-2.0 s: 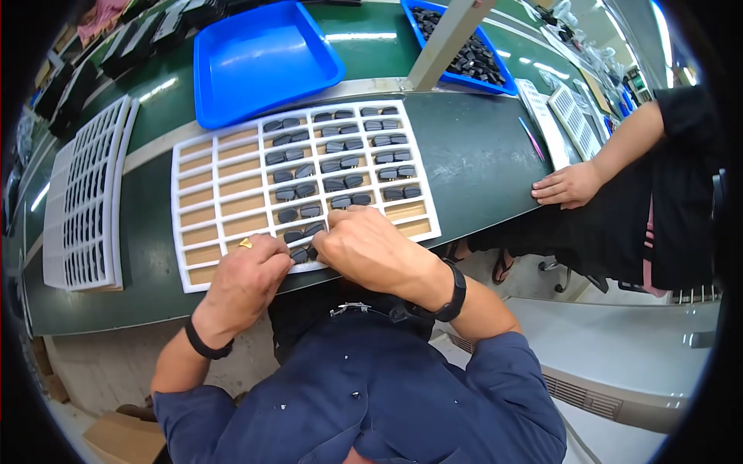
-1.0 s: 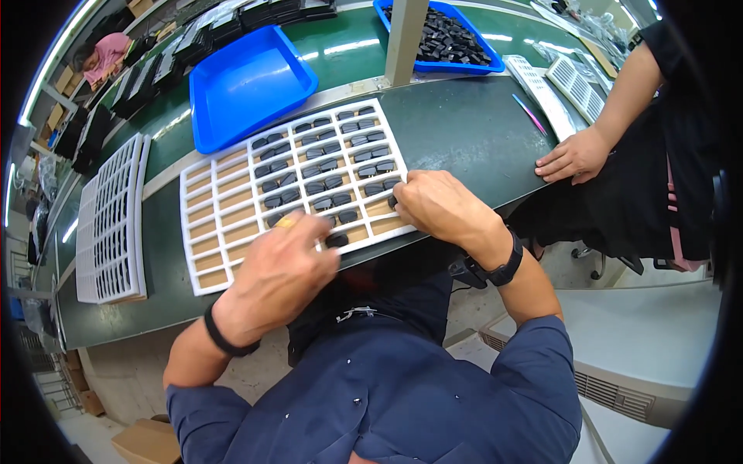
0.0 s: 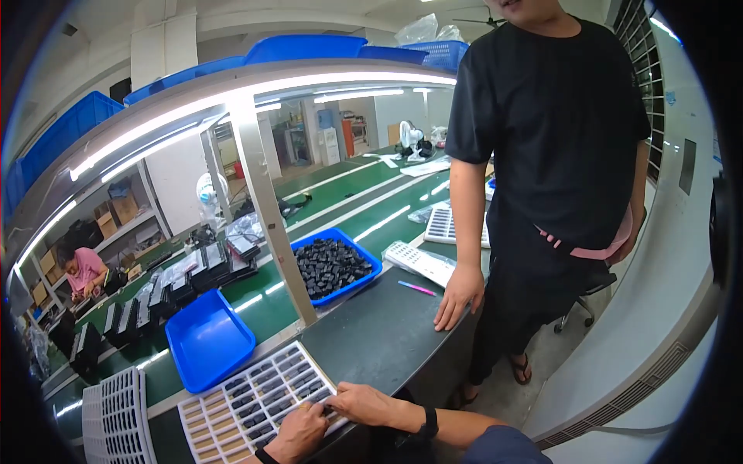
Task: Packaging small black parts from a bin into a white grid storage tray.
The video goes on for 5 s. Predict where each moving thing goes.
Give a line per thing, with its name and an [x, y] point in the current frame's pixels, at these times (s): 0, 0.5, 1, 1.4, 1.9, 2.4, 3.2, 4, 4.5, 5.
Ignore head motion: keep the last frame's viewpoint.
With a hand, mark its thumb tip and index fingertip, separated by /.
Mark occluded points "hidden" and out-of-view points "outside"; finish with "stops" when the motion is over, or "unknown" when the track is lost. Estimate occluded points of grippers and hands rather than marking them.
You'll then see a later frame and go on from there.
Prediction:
left hand: [322, 426]/[319, 426] [196, 403]/[196, 412] [165, 401]/[168, 412] [168, 406]/[171, 418] [170, 406]/[173, 418] [169, 406]/[173, 419] [176, 401]/[179, 410] [171, 405]/[174, 414] unknown
right hand: [337, 407]/[331, 401] [364, 366]/[365, 364] [366, 366]/[369, 364] [363, 369]/[365, 367] [362, 371]/[363, 368] [363, 373]/[365, 371] [373, 364]/[377, 362] [360, 369]/[362, 367] stops

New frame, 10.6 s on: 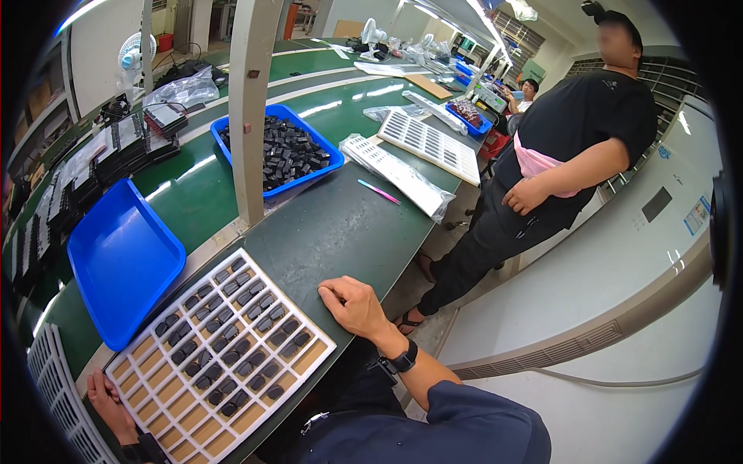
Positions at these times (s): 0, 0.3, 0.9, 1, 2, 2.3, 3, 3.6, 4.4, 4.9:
left hand: [93, 368]/[102, 383] [94, 368]/[102, 383] [93, 368]/[102, 383] [93, 368]/[102, 383] [95, 365]/[102, 380] [106, 371]/[109, 369] [110, 370]/[115, 370] [80, 395]/[70, 395] [99, 369]/[103, 377] [106, 378]/[108, 389]
right hand: [325, 291]/[324, 288] [325, 291]/[323, 287] [325, 291]/[323, 288] [325, 291]/[323, 288] [325, 290]/[324, 287] [333, 283]/[335, 278] [335, 281]/[337, 278] [324, 289]/[323, 285] [325, 275]/[327, 273] [306, 302]/[306, 301]

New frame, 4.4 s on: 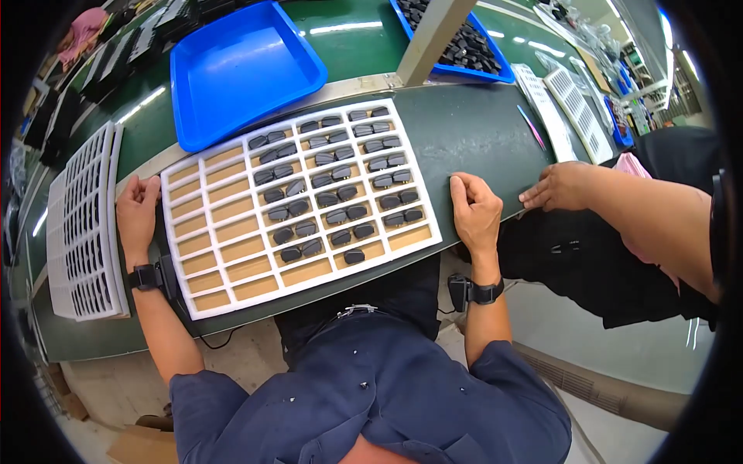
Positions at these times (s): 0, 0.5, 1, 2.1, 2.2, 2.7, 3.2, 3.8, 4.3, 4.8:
left hand: [151, 179]/[150, 188] [153, 191]/[150, 202] [165, 186]/[158, 197] [164, 183]/[160, 193] [164, 184]/[160, 193] [163, 184]/[159, 194] stops
right hand: [455, 176]/[455, 174] [430, 190]/[428, 189] [440, 169]/[441, 176] [447, 168]/[450, 176] [447, 168]/[449, 177] [446, 168]/[450, 176] [446, 166]/[450, 174] [441, 169]/[445, 175] stops

